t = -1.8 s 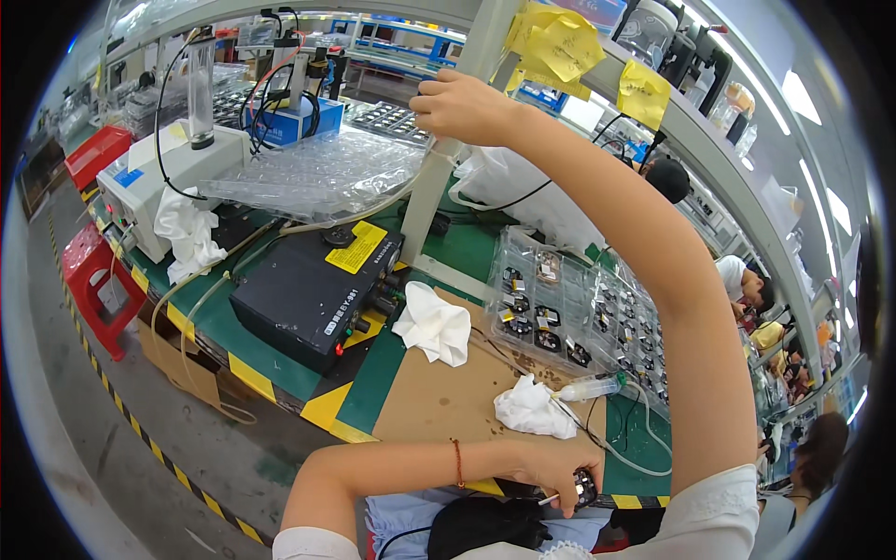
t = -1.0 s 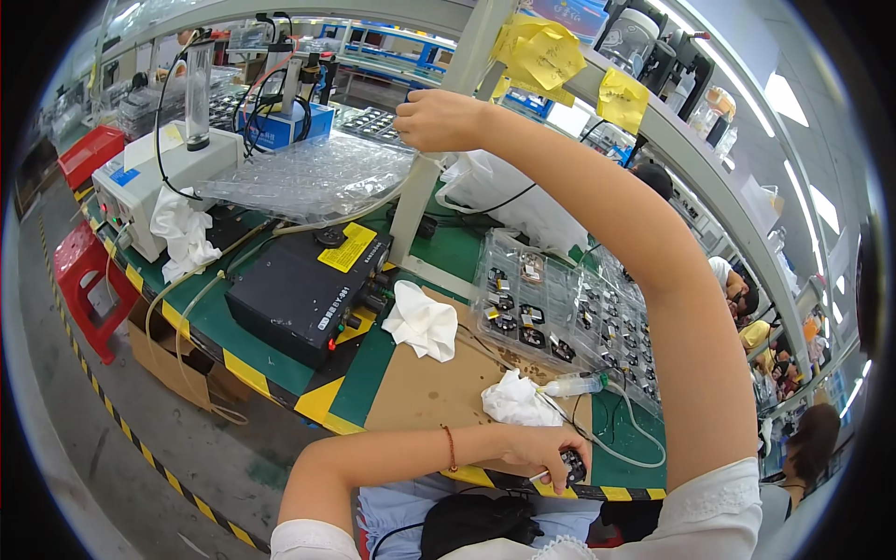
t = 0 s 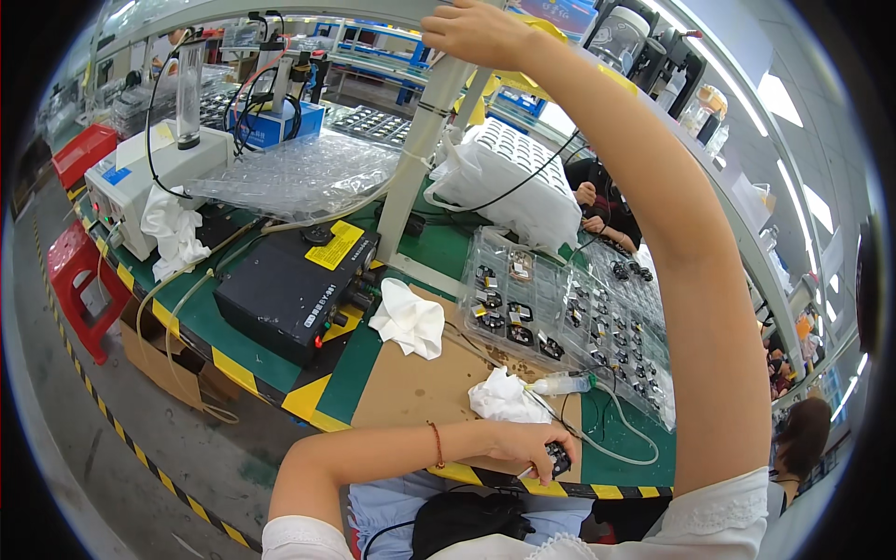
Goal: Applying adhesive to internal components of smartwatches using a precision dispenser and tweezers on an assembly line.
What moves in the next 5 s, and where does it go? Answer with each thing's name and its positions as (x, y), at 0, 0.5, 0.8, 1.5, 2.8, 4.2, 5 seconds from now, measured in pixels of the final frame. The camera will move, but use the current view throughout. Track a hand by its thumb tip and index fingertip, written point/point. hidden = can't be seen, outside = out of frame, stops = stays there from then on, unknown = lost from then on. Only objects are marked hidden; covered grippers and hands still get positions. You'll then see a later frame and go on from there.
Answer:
black smartwatch body: (557, 458) (551, 460) (546, 452) (533, 446) (542, 461) stops
metal tweezers: (433, 62) (470, 151) (501, 241) (633, 429) (568, 494) (575, 488) (575, 487)
left hand: (544, 486)/(570, 464) (542, 483)/(564, 463) (546, 476)/(558, 452) (539, 455)/(551, 438) (526, 472)/(550, 448) stops
right hand: (448, 56)/(437, 44) (431, 45)/(425, 37) (505, 227)/(500, 203) (606, 422)/(610, 406) (546, 491)/(561, 480) (554, 483)/(568, 479) (551, 487)/(568, 473)

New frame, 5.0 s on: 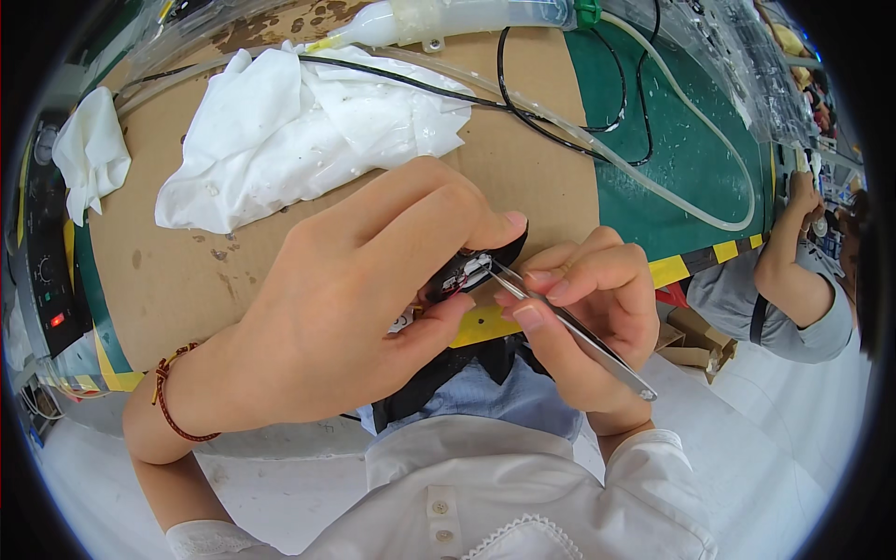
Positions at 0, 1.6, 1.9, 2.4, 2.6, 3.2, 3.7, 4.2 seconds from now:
metal tweezers: (577, 332) (570, 339) (567, 340) (554, 349) (604, 322) (605, 347) (554, 356) (551, 354)
left hand: (438, 295)/(499, 235) (440, 293)/(493, 245) (439, 294)/(495, 242) (435, 296)/(492, 236) (436, 293)/(492, 236) (432, 299)/(494, 236) (432, 301)/(486, 247) (426, 301)/(483, 250)
right hand: (515, 320)/(554, 286) (510, 318)/(545, 322) (506, 323)/(541, 327) (506, 335)/(541, 347) (563, 309)/(605, 318) (558, 328)/(608, 326) (494, 330)/(537, 330) (495, 332)/(539, 332)

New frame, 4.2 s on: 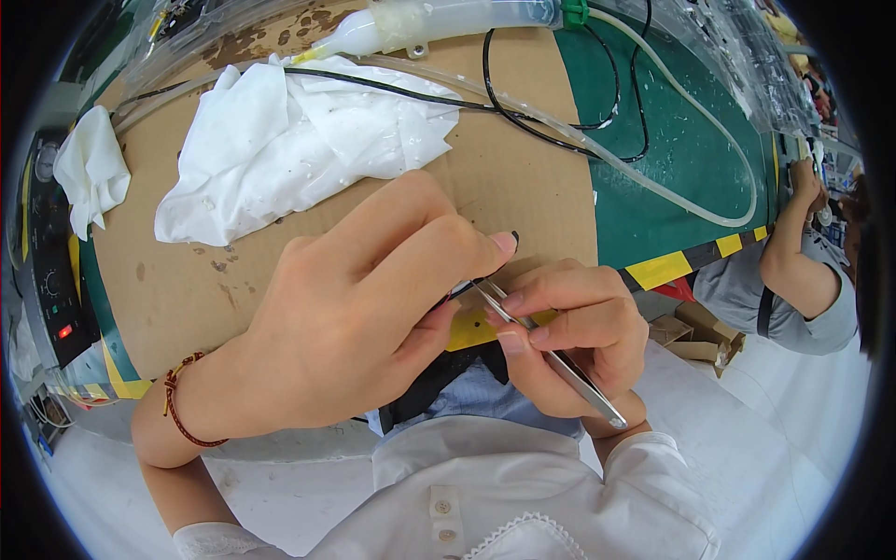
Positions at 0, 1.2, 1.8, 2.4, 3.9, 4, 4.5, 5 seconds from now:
black smartwatch body: (466, 284) (459, 282) (452, 269) (445, 269) (452, 282) (450, 283) (449, 282) (441, 282)
metal tweezers: (550, 354) (535, 367) (536, 357) (538, 351) (521, 367) (521, 368) (521, 370) (543, 356)
left hand: (426, 304)/(478, 252) (416, 296)/(465, 250) (422, 294)/(465, 230) (420, 294)/(459, 223) (438, 295)/(464, 250) stops
right hand: (495, 332)/(537, 332) (480, 337)/(521, 348) (479, 331)/(515, 334) (483, 332)/(517, 344) (470, 322)/(501, 338) (470, 322)/(500, 338) (470, 323)/(499, 337) (487, 316)/(516, 328)

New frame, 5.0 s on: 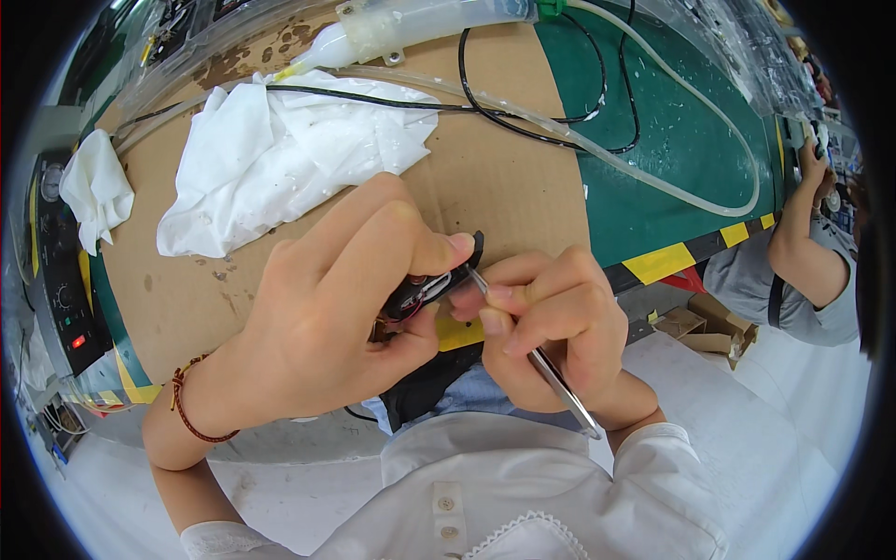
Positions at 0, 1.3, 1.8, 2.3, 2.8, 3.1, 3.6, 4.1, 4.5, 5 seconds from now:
metal tweezers: (535, 354) (499, 366) (519, 359) (640, 292) (617, 313) (529, 364) (518, 375) (537, 360) (534, 371) (533, 366)
right hand: (479, 315)/(506, 327) (456, 329)/(488, 350) (475, 318)/(505, 341) (605, 253)/(641, 267) (567, 302)/(614, 293) (468, 341)/(516, 338) (444, 331)/(477, 323) (452, 322)/(485, 312) (447, 315)/(484, 313) (456, 318)/(491, 319)

